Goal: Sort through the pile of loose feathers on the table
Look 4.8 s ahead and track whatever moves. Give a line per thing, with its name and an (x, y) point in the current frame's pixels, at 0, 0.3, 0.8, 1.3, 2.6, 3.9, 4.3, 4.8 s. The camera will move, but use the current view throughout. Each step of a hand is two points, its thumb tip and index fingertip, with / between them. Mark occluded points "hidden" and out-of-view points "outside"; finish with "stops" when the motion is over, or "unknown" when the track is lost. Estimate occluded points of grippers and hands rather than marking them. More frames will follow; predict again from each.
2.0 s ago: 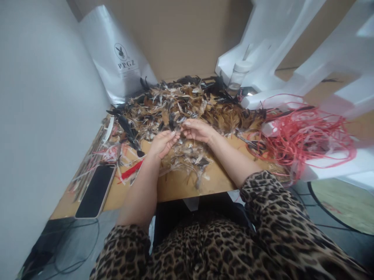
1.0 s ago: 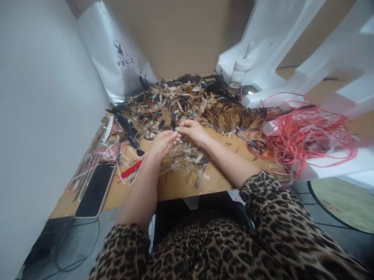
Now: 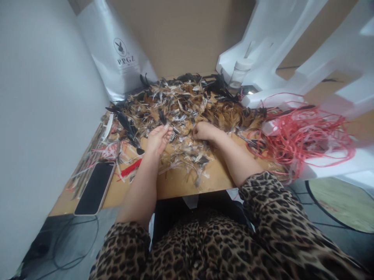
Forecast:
bunch of black and brown feathers: (162, 118) (164, 119) (171, 120) (169, 121) (172, 120) (160, 117) (163, 118) (171, 121)
small pale brown feather: hidden (188, 126) (185, 121) (178, 121) hidden hidden hidden hidden
left hand: (169, 127)/(169, 127) (170, 128)/(170, 128) (176, 132)/(175, 132) (175, 132)/(175, 131) (178, 132)/(178, 133) (168, 127)/(166, 128) (171, 128)/(169, 129) (177, 131)/(175, 132)
right hand: (195, 138)/(196, 138) (190, 128)/(192, 129) (186, 117)/(188, 120) (180, 120)/(181, 124) (178, 126)/(180, 129) (184, 129)/(184, 129) stops

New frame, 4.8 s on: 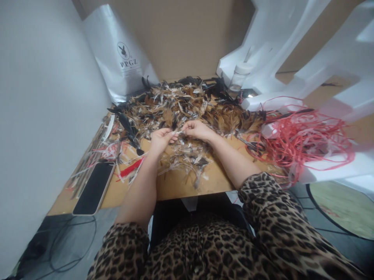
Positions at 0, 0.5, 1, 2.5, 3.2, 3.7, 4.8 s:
bunch of black and brown feathers: (171, 122) (164, 120) (172, 121) (169, 122) (169, 122) (171, 122) (163, 120)
left hand: (177, 132)/(175, 133) (170, 128)/(169, 129) (177, 134)/(177, 134) (175, 133)/(175, 132) (175, 133)/(173, 133) (177, 133)/(177, 133) (170, 129)/(169, 129)
right hand: (184, 133)/(183, 132) (176, 129)/(178, 128) (177, 128)/(181, 130) (180, 127)/(182, 128) (177, 129)/(178, 129) (177, 128)/(181, 129) (187, 140)/(186, 140)

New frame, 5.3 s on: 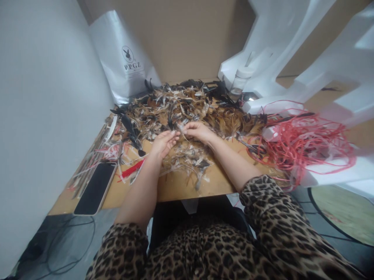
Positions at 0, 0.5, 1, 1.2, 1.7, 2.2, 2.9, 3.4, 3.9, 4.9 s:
bunch of black and brown feathers: (170, 123) (169, 123) (169, 122) (171, 123) (174, 124) (175, 122) (177, 123) (163, 122) (155, 120) (163, 123)
small grey-white feather: (182, 128) (177, 134) (180, 128) (181, 126) hidden hidden hidden hidden hidden hidden
left hand: (176, 133)/(175, 133) (175, 132)/(175, 133) (175, 132)/(175, 131) (177, 133)/(176, 132) (179, 134)/(178, 134) (181, 134)/(181, 135) (182, 136)/(182, 137) (169, 129)/(169, 130) (161, 127)/(161, 127) (169, 130)/(168, 130)

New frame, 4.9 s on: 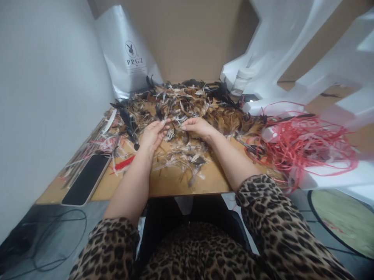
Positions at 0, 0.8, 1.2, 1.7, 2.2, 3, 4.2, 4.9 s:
bunch of black and brown feathers: (160, 115) (167, 118) (171, 121) (177, 124) (158, 115) (158, 116) (161, 117) (168, 119)
left hand: (165, 123)/(165, 123) (172, 128)/(172, 128) (175, 131)/(175, 132) (178, 135)/(177, 136) (164, 123)/(164, 125) (164, 124)/(164, 126) (167, 125)/(165, 126) (173, 128)/(174, 128)
right hand: (182, 129)/(181, 128) (181, 124)/(182, 125) (182, 126)/(181, 127) (182, 127)/(181, 127) (188, 123)/(187, 124) (187, 132)/(188, 132) (180, 126)/(185, 127) (177, 124)/(179, 125)

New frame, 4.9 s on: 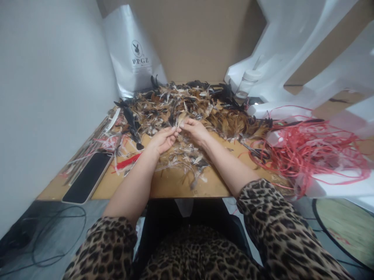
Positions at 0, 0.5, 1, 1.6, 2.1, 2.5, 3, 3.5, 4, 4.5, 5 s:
bunch of black and brown feathers: (172, 119) (172, 118) (172, 119) (167, 117) (167, 116) (174, 119) (168, 116) (174, 117) (176, 116) (176, 117) (161, 114)
left hand: (176, 129)/(178, 128) (178, 127)/(177, 128) (177, 128)/(177, 129) (173, 126)/(173, 127) (173, 125)/(173, 127) (178, 129)/(177, 130) (175, 126)/(175, 127) (179, 128)/(179, 130) (180, 129)/(181, 132) (181, 131)/(182, 133) (168, 121)/(170, 121)

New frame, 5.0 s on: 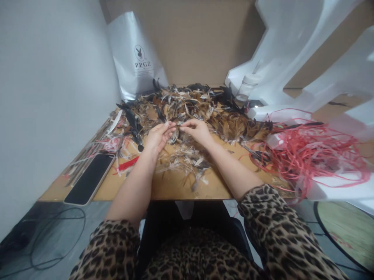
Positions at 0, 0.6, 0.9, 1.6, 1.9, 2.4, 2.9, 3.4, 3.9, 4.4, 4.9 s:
bunch of black and brown feathers: (162, 117) (174, 122) (164, 117) (166, 117) (174, 122) (170, 120) (170, 120) (175, 121) (176, 121) (165, 118) (166, 118)
left hand: (170, 124)/(171, 123) (180, 131)/(181, 131) (170, 125)/(171, 124) (172, 127)/(174, 126) (179, 133)/(181, 132) (176, 130)/(178, 128) (177, 130)/(178, 129) (180, 132)/(181, 134) (181, 133)/(181, 135) (171, 125)/(171, 126) (172, 126)/(173, 127)
right hand: (181, 128)/(182, 127) (179, 131)/(182, 130) (184, 134)/(184, 134) (185, 124)/(185, 127) (187, 121)/(189, 124) (183, 124)/(184, 125) (182, 125)/(183, 126) (180, 127)/(181, 129) (179, 127)/(182, 130) (189, 133)/(190, 136) (185, 135)/(186, 137)

